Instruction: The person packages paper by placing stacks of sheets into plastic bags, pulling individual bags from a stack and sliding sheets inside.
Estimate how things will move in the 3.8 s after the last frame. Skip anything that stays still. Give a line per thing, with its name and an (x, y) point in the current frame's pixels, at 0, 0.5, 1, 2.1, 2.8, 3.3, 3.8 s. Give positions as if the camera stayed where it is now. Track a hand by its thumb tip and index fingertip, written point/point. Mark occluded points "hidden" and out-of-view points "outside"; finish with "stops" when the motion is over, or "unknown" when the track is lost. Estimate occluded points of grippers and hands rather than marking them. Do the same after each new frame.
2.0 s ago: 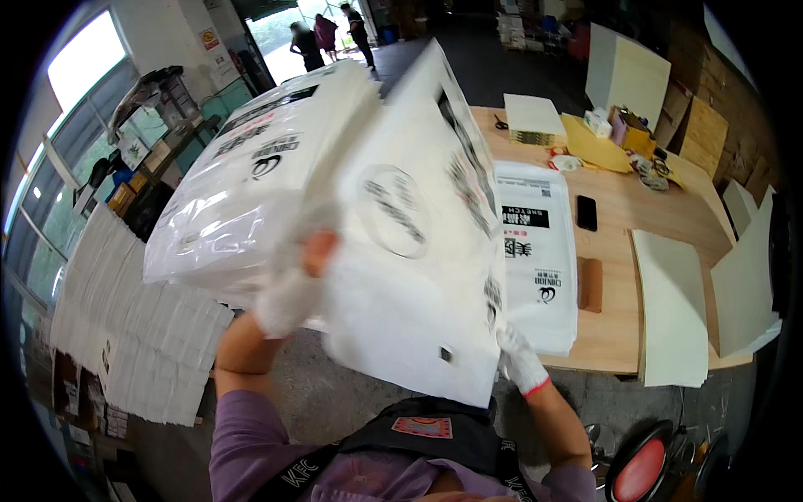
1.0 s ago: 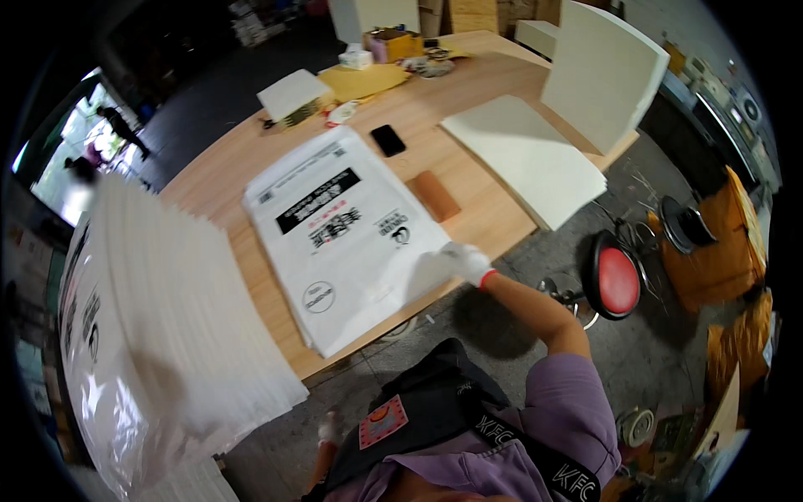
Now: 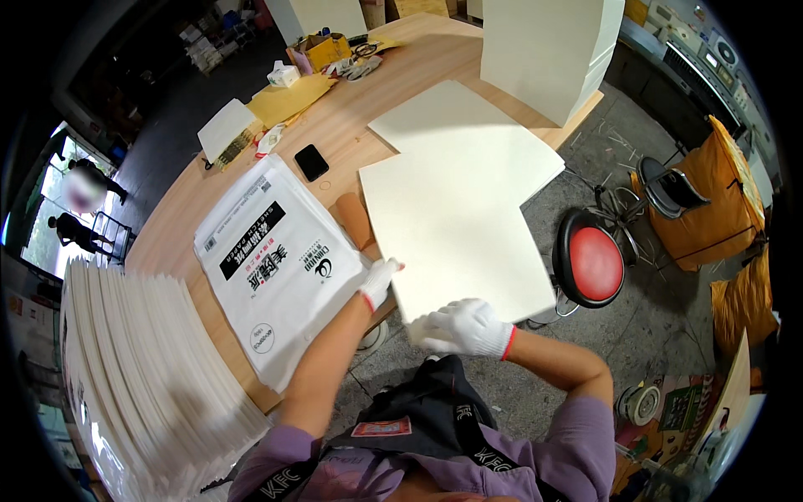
stack of cream paper sheets: (452, 232) (434, 250) (374, 283) (281, 416) (235, 403) (246, 370) (245, 325)
printed plastic sketch paper bag: (276, 264) (276, 264) (287, 266) (273, 286) (303, 305) (314, 324) (307, 287)
left hand: (397, 256)/(402, 256) (464, 307)/(431, 256) (331, 327)/(319, 325) (341, 337)/(345, 320) (271, 403)/(266, 402) (324, 429)/(320, 423) (284, 396)/(291, 389)
right hand: (444, 317)/(448, 306) (465, 251)/(468, 246) (448, 274)/(466, 271) (336, 323)/(337, 310) (413, 356)/(417, 349) (411, 393)/(391, 380) (414, 310)/(417, 313)

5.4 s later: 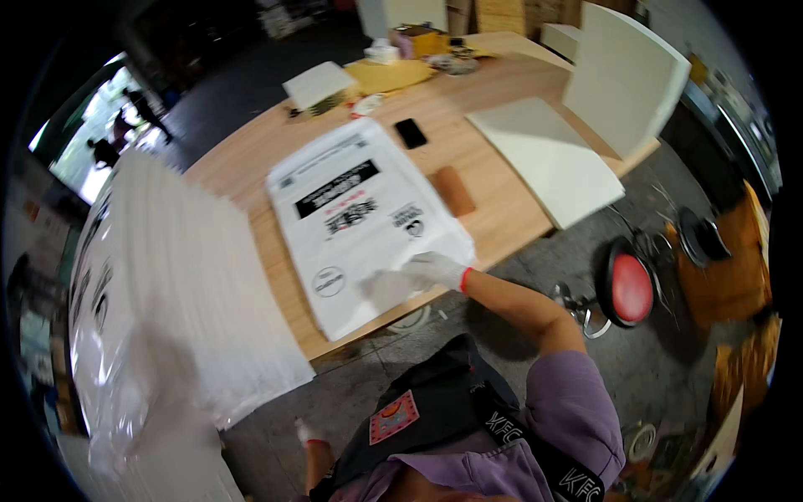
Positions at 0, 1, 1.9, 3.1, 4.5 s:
stack of cream paper sheets: (547, 157) (579, 160) (550, 233) (492, 329) (380, 267)
printed plastic sketch paper bag: (361, 226) (361, 226) (361, 226) (394, 241) (389, 267)
left hand: (330, 413)/(322, 407) (516, 233)/(520, 245) (537, 311)/(536, 284) (490, 279)/(491, 270) (350, 390)/(350, 389)
right hand: (415, 265)/(415, 267) (574, 221)/(576, 222) (556, 259)/(564, 271) (448, 266)/(450, 257) (490, 361)/(481, 353)

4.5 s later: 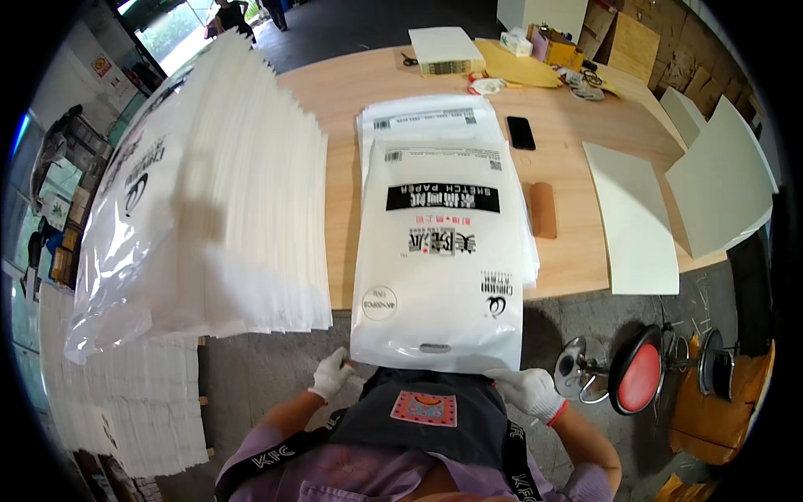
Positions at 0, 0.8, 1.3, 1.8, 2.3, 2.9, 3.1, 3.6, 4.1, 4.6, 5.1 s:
stack of cream paper sheets: (439, 251) (220, 180) (150, 181) hidden hidden hidden hidden hidden hidden hidden hidden
printed plastic sketch paper bag: (439, 251) (219, 201) (132, 209) (125, 196) stops
stack of cream paper sheets: (634, 216) (634, 216) (634, 216) (634, 216) (638, 216) (602, 274) (589, 275) (602, 292) (601, 281) (534, 288) (530, 301)
printed plastic sketch paper bag: (427, 123) (427, 123) (427, 123) (427, 123) (427, 123) (427, 123) (427, 123) (427, 123) (442, 194) (430, 189) (443, 186)
left hand: (347, 357)/(347, 354) (88, 314)/(76, 262) (81, 307)/(84, 302) (371, 352)/(372, 345) (534, 306)/(533, 303) (555, 272)/(546, 270) (549, 261)/(543, 260) (590, 353)/(598, 312) (448, 280)/(443, 269) (450, 254)/(450, 254) (471, 155)/(482, 138)
right hand: (501, 384)/(496, 373) (417, 237)/(403, 220) (170, 155)/(203, 180) (519, 283)/(524, 282) (613, 286)/(615, 277) (612, 308)/(624, 293) (621, 316)/(617, 307) (609, 299)/(598, 305) (612, 325)/(606, 329) (556, 344)/(568, 349) (554, 347)/(563, 345)

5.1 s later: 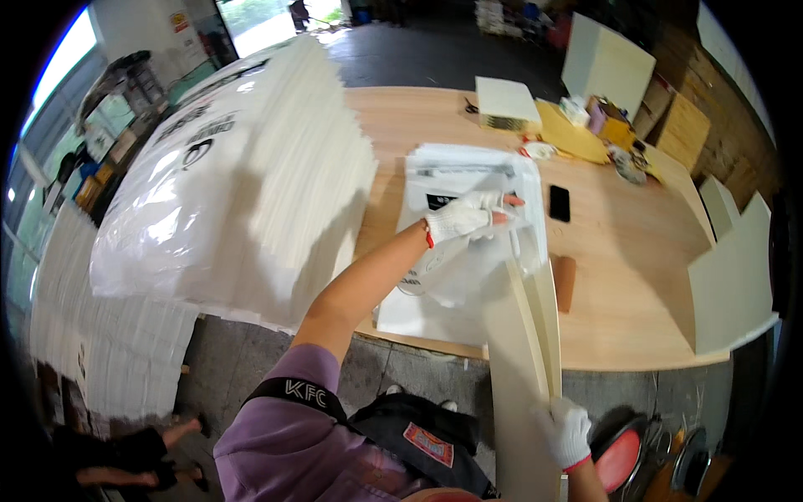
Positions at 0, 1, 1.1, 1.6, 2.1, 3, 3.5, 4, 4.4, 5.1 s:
stack of cream paper sheets: (524, 364) (445, 298) (441, 310) (431, 327) (437, 310) (438, 288) (176, 113) hidden hidden hidden
printed plastic sketch paper bag: (470, 238) (463, 269) (456, 283) (446, 314) (447, 303) (416, 283) (165, 133) (178, 158) stops
left hand: (503, 217)/(517, 203) (482, 368)/(488, 368) (463, 389)/(472, 386) (365, 382)/(374, 371) (354, 388)/(355, 369) (352, 321)/(356, 313) (56, 208)/(59, 203) (216, 337)/(216, 337) (390, 396)/(401, 389) outside
right hand: (537, 411)/(546, 411) (519, 358)/(530, 342) (534, 356)/(545, 332) (503, 424)/(507, 410) (513, 418)/(515, 403) (464, 365)/(453, 353) (240, 132)/(252, 165) (252, 400)/(246, 391) (179, 456)/(182, 453) (532, 409)/(517, 405)

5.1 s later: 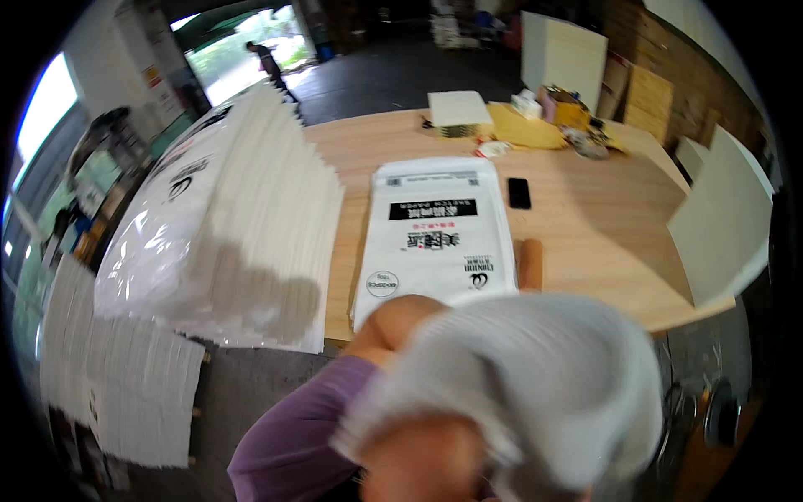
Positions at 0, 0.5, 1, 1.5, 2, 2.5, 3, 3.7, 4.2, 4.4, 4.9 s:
thin-framed eyeglasses: hidden hidden hidden hidden hidden hidden hidden hidden (535, 272) (545, 270) (584, 253)
left hand: (547, 487)/(598, 481) (715, 389)/(717, 399) (650, 308)/(662, 316) (674, 290)/(673, 281) (663, 252)/(674, 252) (661, 236)/(679, 234) (523, 275)/(508, 268) (543, 277)/(541, 273) (540, 276)/(536, 278) (544, 275)/(543, 274) (509, 269)/(519, 270)
right hand: (504, 381)/(489, 380) (546, 360)/(536, 361) (552, 315)/(535, 317) (658, 243)/(661, 241) (643, 219)/(642, 219) (572, 273)/(549, 255) (542, 292)/(550, 277) (549, 287)/(552, 270) (565, 270)/(565, 260) (550, 285)/(551, 277) (587, 254)/(584, 258)

